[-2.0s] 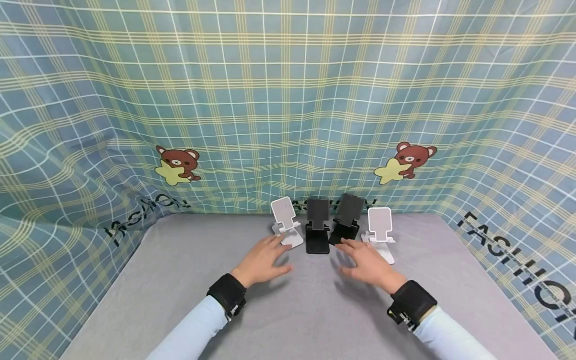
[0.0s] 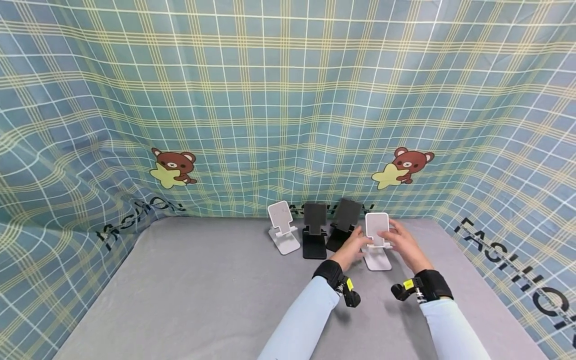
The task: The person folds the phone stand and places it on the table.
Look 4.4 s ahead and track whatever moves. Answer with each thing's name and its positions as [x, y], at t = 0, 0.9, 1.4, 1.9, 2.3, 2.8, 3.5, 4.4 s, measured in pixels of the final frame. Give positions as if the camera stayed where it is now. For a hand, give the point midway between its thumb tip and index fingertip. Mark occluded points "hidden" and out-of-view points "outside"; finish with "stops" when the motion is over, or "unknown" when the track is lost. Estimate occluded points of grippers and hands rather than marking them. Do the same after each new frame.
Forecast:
white folding phone stand: [377, 241] [381, 239] [351, 236] [318, 251] [314, 256] stops
left hand: [369, 234] [376, 229] [343, 222] [310, 238] [305, 243] [289, 242] [313, 267] [315, 268]
right hand: [384, 225] [392, 221] [361, 216] [329, 229] [324, 235] [326, 234] [323, 235] [313, 249]

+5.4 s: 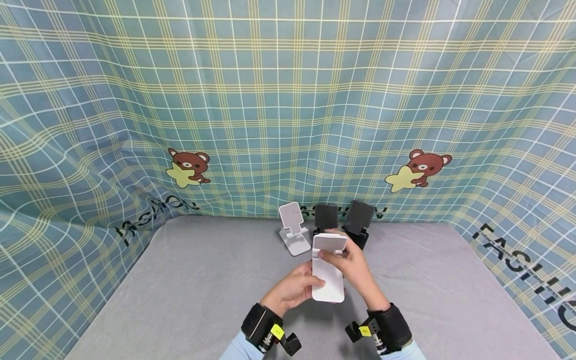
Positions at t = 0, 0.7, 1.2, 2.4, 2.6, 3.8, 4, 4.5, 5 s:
white folding phone stand: [328, 267] [327, 273] [310, 268] [313, 265] [312, 267] [316, 268] [316, 268] [318, 269] [345, 275]
left hand: [328, 274] [328, 279] [313, 262] [312, 261] [311, 261] [310, 261] [310, 262] [313, 263] [338, 272]
right hand: [326, 242] [326, 248] [306, 267] [322, 253] [321, 255] [324, 255] [323, 256] [325, 258] [352, 264]

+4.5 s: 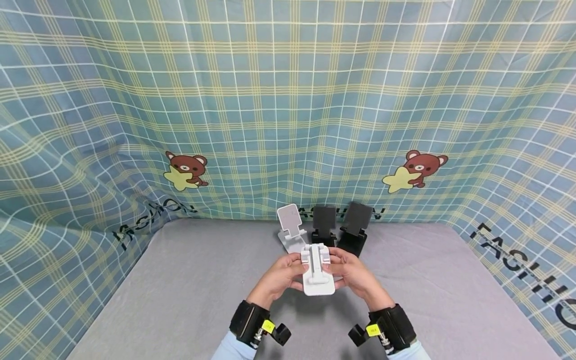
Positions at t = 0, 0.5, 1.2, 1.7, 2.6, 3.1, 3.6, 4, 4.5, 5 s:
white folding phone stand: [317, 270] [340, 275] [364, 286] [360, 286] [359, 286] [356, 293] stops
left hand: [311, 265] [337, 274] [357, 288] [354, 289] [354, 290] [347, 272] [362, 232] [356, 229] [355, 224] [360, 217]
right hand: [323, 259] [350, 265] [373, 282] [372, 284] [371, 285] [372, 278] [372, 242] [371, 229] [371, 223] [377, 217]

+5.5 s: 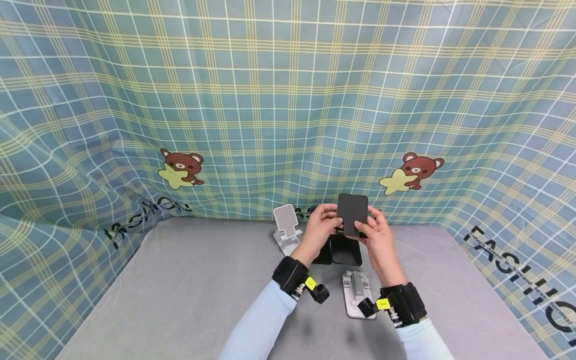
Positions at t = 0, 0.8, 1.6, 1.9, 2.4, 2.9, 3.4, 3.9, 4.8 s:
black folding phone stand: [349, 230] [320, 260] [321, 261] [320, 260] [316, 261] [315, 262] [315, 262] [315, 263] [317, 267]
left hand: [341, 214] [310, 246] [294, 246] [310, 263] [311, 268] [310, 269] [308, 269] [309, 271] [315, 274]
right hand: [362, 215] [330, 244] [330, 245] [330, 243] [327, 243] [328, 239] [316, 252] stops

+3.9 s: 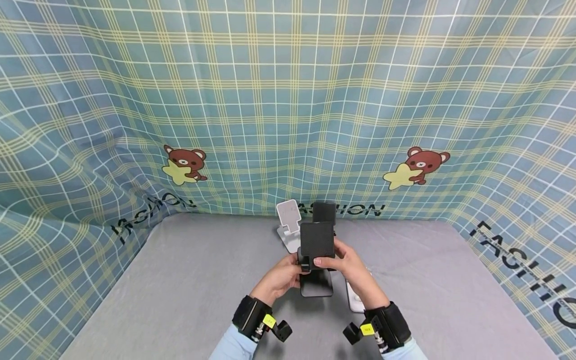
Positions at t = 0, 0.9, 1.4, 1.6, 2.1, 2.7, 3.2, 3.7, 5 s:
black folding phone stand: [317, 259] [319, 263] [322, 266] [322, 266] [317, 264] stops
right hand: [318, 250] [318, 249] [322, 249] [321, 249] [334, 236] [326, 246] [325, 252] [326, 259] [325, 258]

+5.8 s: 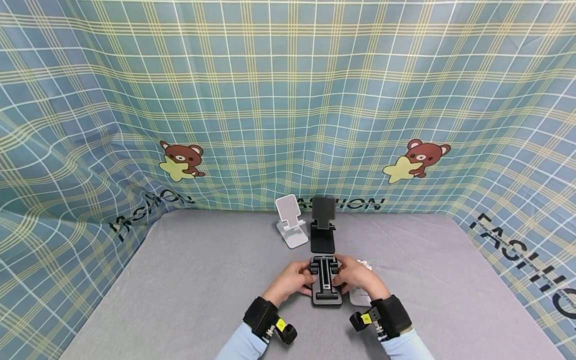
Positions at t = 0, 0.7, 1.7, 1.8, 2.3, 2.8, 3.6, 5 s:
black folding phone stand: [323, 225] [323, 225] [323, 225] [323, 225] [320, 226] [320, 226] [316, 231] [311, 238]
left hand: [318, 272] [317, 276] [309, 240] [309, 228] [315, 214] [316, 214] [309, 214] [310, 250]
right hand: [334, 272] [336, 273] [335, 252] [336, 238] [337, 216] [333, 216] [329, 214] [327, 229]

